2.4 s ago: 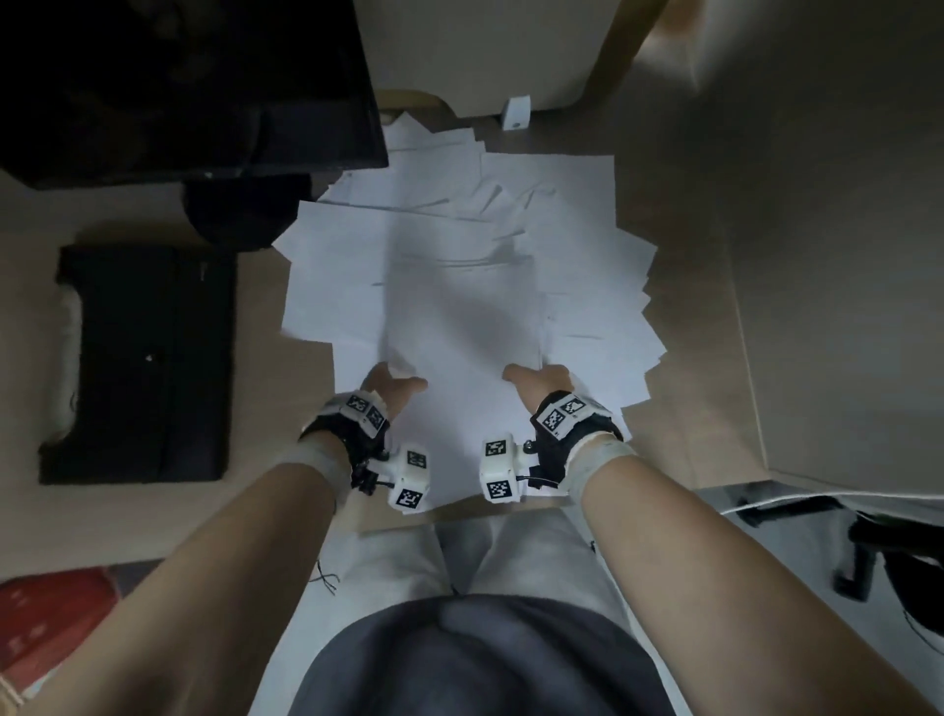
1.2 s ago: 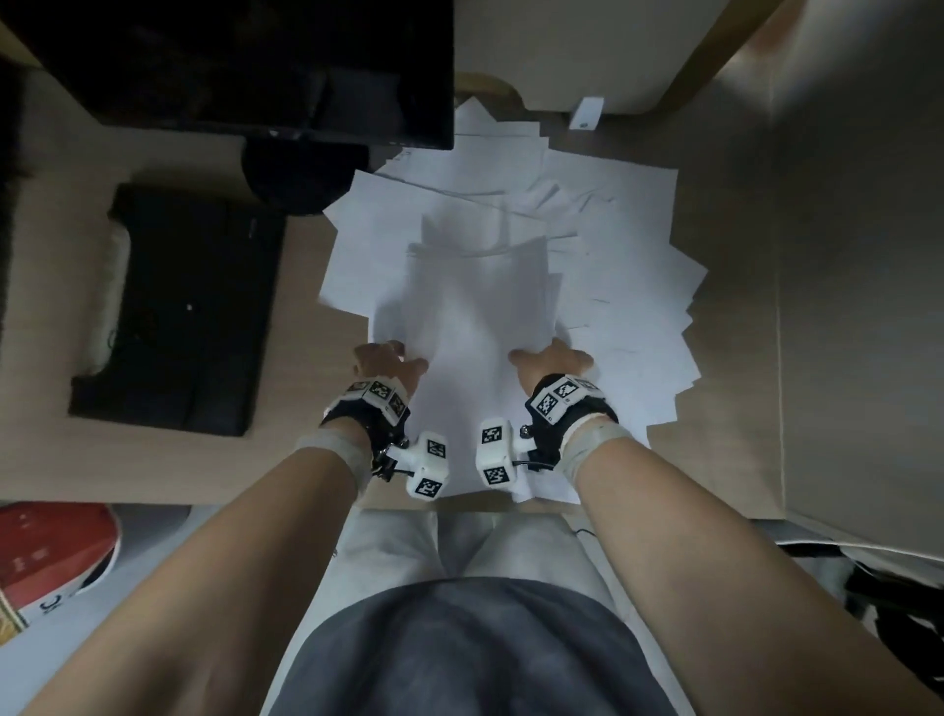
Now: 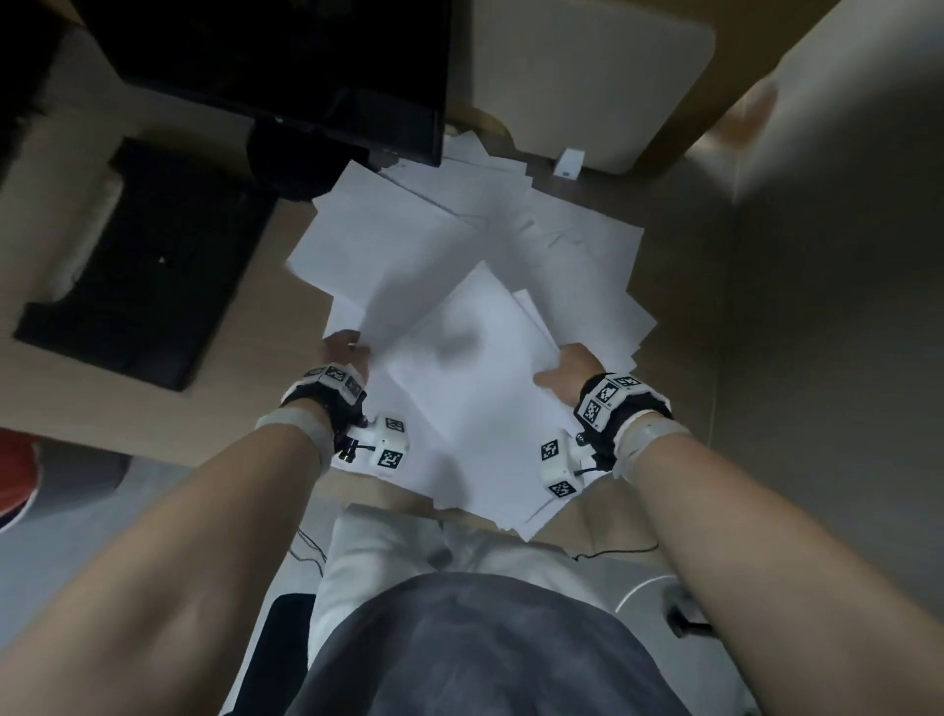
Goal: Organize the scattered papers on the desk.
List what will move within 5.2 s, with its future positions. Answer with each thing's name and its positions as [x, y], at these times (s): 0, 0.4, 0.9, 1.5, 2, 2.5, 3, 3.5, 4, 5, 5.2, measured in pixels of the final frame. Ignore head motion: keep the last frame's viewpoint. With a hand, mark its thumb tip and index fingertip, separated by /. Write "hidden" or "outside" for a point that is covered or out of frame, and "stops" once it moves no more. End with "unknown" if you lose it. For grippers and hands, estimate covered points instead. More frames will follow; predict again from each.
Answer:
stack of white paper sheets: [479, 387] [432, 395] [421, 381] [466, 272] [508, 240] [503, 223] [507, 225] [498, 240] [481, 250] [443, 293] [479, 299]
left hand: [365, 348]/[369, 343] [406, 356]/[379, 349] [385, 349]/[372, 344] [422, 291]/[400, 266] [429, 247]/[424, 186] [436, 112]/[392, 135] [441, 104]/[393, 149] [446, 255]/[432, 245] [442, 248]/[413, 262] [344, 248]/[339, 257] [345, 276]/[339, 275]
right hand: [538, 377]/[542, 375] [482, 373]/[487, 364] [474, 357]/[485, 305] [515, 287]/[536, 295] [561, 266]/[579, 233] [613, 143]/[606, 175] [610, 149]/[607, 180] [536, 291]/[543, 279] [508, 229]/[524, 247] [487, 292]/[484, 300] [533, 301]/[538, 302]

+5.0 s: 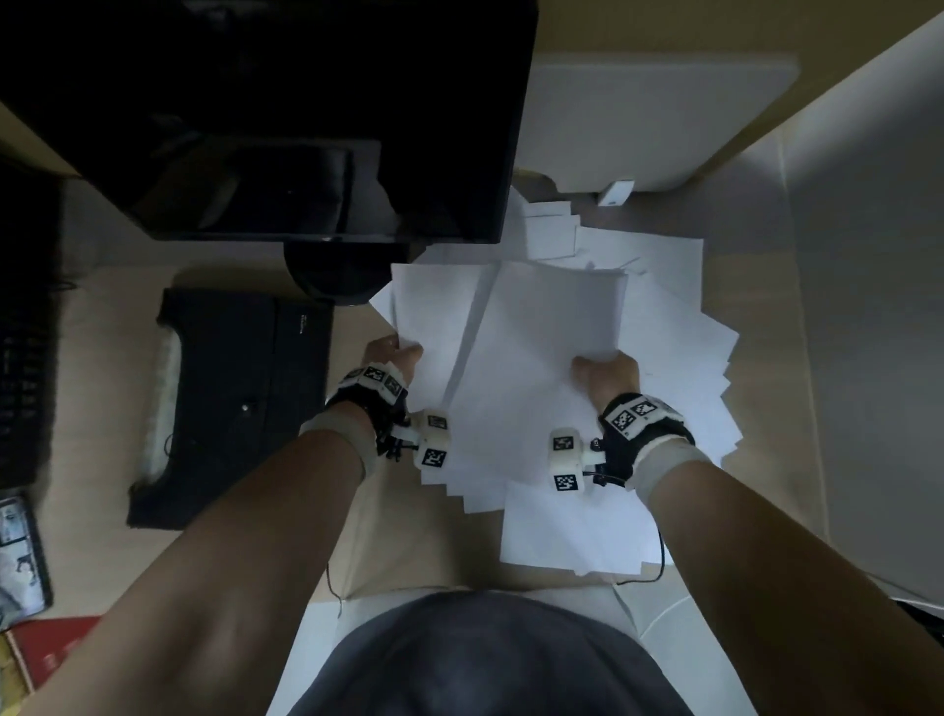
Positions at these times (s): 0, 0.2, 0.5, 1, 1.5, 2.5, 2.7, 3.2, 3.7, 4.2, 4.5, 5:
stack of white paper sheets: [534, 372] [574, 372] [669, 416] [653, 441] [591, 441] [508, 434] [506, 419] [576, 427] [586, 409] [564, 432] [566, 444] [570, 460]
left hand: [418, 347]/[415, 358] [429, 378]/[417, 373] [499, 462]/[482, 449] [521, 492]/[526, 500] [552, 452]/[497, 438] [492, 464]/[477, 467] [478, 439]/[462, 449] [465, 428]/[441, 384] [468, 394]/[447, 399] [473, 443]/[461, 444] [475, 472]/[458, 479] [500, 493]/[464, 478]
right hand: [581, 364]/[578, 370] [635, 367]/[634, 361] [732, 408]/[753, 407] [711, 436]/[725, 429] [622, 442]/[664, 447] [582, 391]/[581, 399] [567, 387]/[570, 398] [647, 401]/[637, 394] [645, 378]/[649, 362] [614, 420]/[623, 417] [634, 435]/[632, 430] [622, 460]/[634, 436]

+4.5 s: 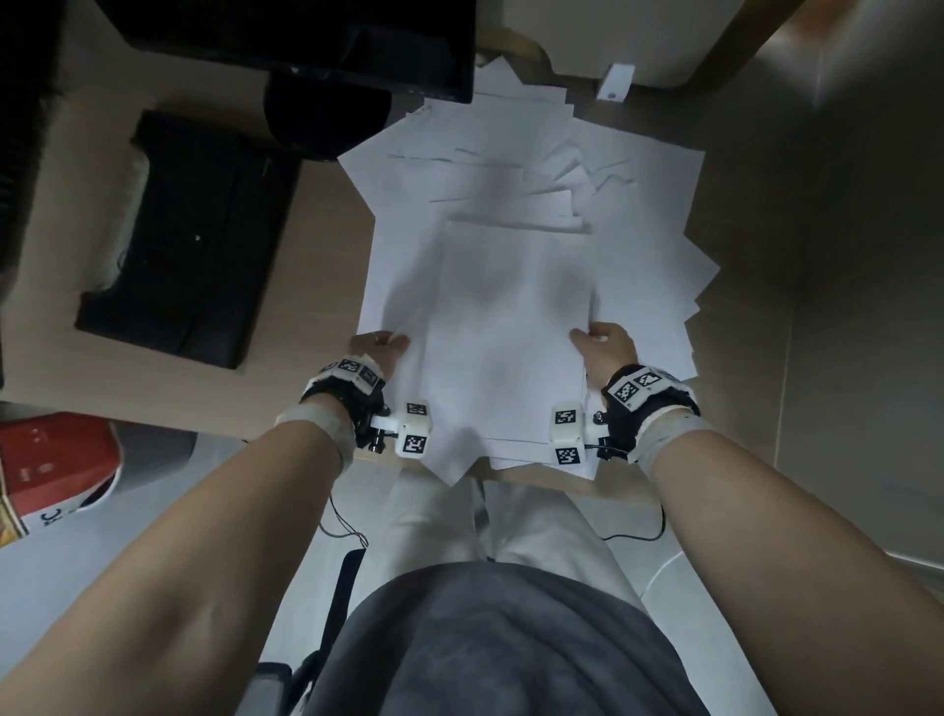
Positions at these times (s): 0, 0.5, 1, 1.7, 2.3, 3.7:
stack of white paper sheets: [509, 337] [507, 349] [521, 312] [473, 308] [496, 301] [490, 291]
left hand: [406, 340]/[393, 351] [426, 364]/[399, 349] [422, 321]/[417, 319] [402, 295]/[397, 305] [434, 307]/[424, 308] [457, 260]/[440, 283]
right hand: [578, 335]/[581, 335] [559, 356]/[581, 340] [590, 322]/[614, 298] [539, 309]/[546, 287] [577, 273]/[603, 280] [526, 271]/[593, 277]

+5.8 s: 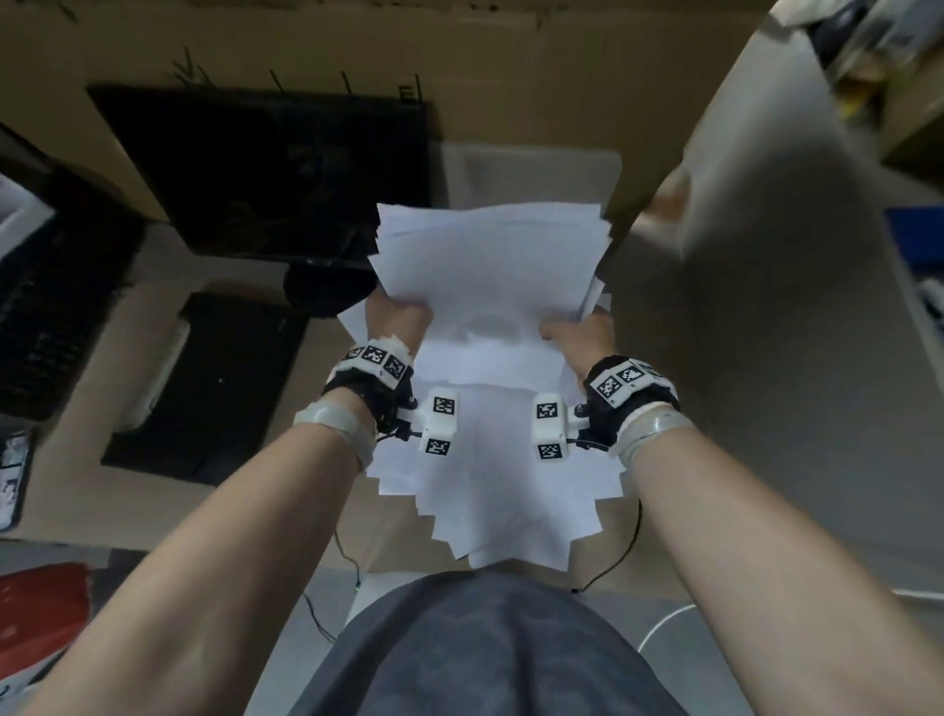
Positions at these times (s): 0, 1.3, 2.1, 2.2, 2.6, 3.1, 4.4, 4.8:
stack of white paper sheets: [490, 298] [496, 342] [487, 336] [487, 329] [429, 390] [404, 418] [521, 418] [447, 403]
left hand: [422, 316]/[419, 292] [438, 366]/[434, 331] [444, 364]/[436, 357] [452, 352]/[443, 349] [402, 372]/[391, 377] [384, 387]/[362, 387] [485, 396]/[470, 397] [428, 408]/[417, 431]
right hand: [544, 331]/[551, 320] [559, 335]/[569, 305] [514, 359]/[527, 356] [504, 343]/[521, 352] [447, 389]/[470, 391] [428, 411]/[450, 417] [550, 405]/[584, 404] [489, 392]/[490, 379]

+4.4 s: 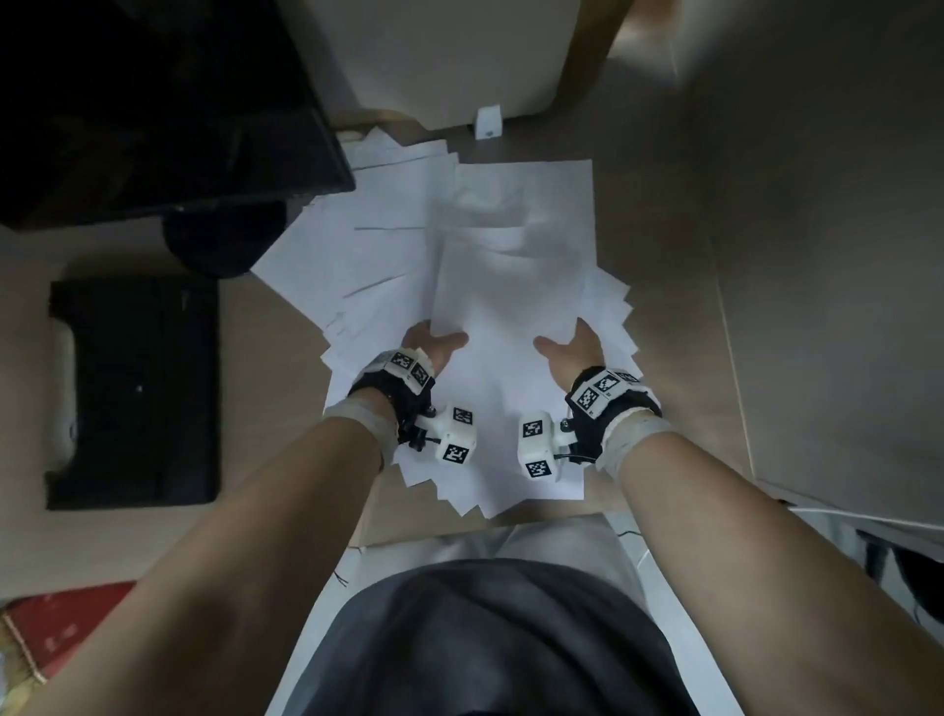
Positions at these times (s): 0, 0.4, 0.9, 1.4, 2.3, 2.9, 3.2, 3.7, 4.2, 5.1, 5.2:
stack of white paper sheets: [509, 354] [419, 356] [480, 339] [458, 343] [383, 415] [444, 424] [451, 416] [462, 396] [535, 333] [523, 348] [505, 345]
left hand: [462, 339]/[444, 339] [398, 368]/[393, 391] [430, 305]/[405, 305] [413, 313]/[390, 321] [346, 401]/[331, 412] [401, 410]/[387, 415] [403, 405]/[386, 406] [405, 362]/[400, 383] [428, 391]/[435, 385] [415, 378]/[399, 380] [403, 387]/[391, 388]
right hand: [541, 336]/[580, 320] [465, 336]/[464, 314] [503, 349]/[538, 352] [484, 338]/[502, 343] [417, 380]/[433, 353] [471, 390]/[493, 377] [474, 380]/[487, 363] [503, 384]/[504, 375] [598, 327]/[597, 315] [582, 317]/[576, 309] [569, 306]/[564, 291]

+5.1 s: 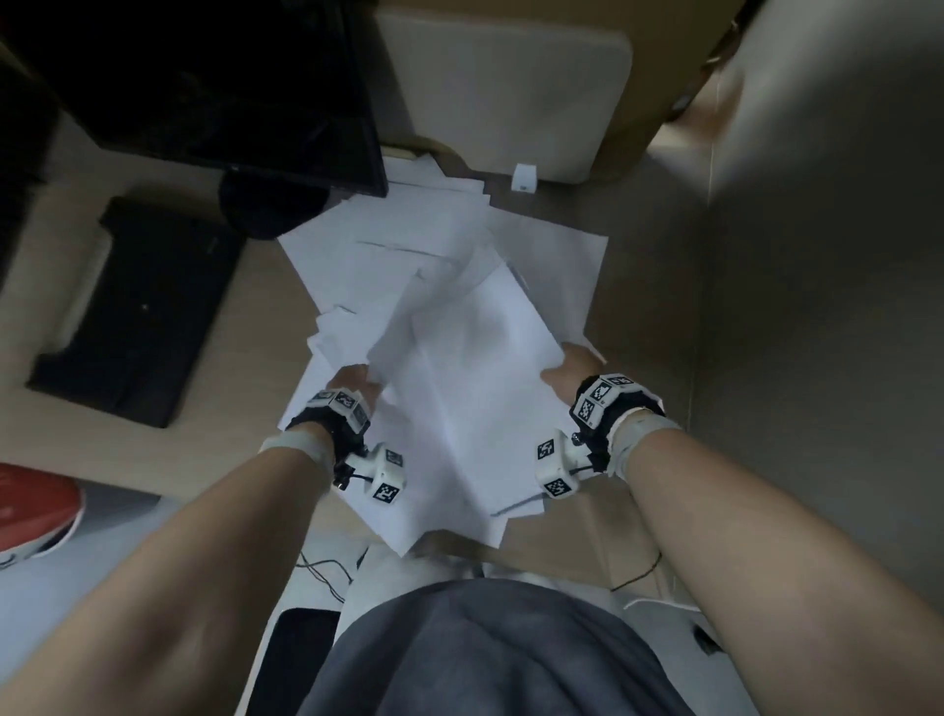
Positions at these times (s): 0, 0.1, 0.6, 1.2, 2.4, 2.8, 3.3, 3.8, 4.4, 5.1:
stack of white paper sheets: [487, 384] [473, 376] [490, 371] [501, 372] [449, 316] [380, 391] [373, 382] [334, 381] [273, 308] [452, 346]
left hand: [378, 378]/[367, 376] [365, 383]/[356, 381] [382, 385]/[366, 383] [368, 371]/[357, 367] [335, 376]/[335, 365] [354, 346]/[341, 372] [342, 371]/[312, 359] [306, 368]/[298, 371] [254, 300]/[250, 304] [414, 335]/[399, 335]
right hand: [549, 372]/[548, 364] [541, 359]/[543, 345] [551, 351]/[561, 347] [531, 349]/[570, 364] [475, 328]/[503, 337] [396, 393]/[437, 389] [426, 390]/[465, 379] [410, 399]/[431, 369] [330, 312]/[370, 333] [483, 382]/[519, 375]

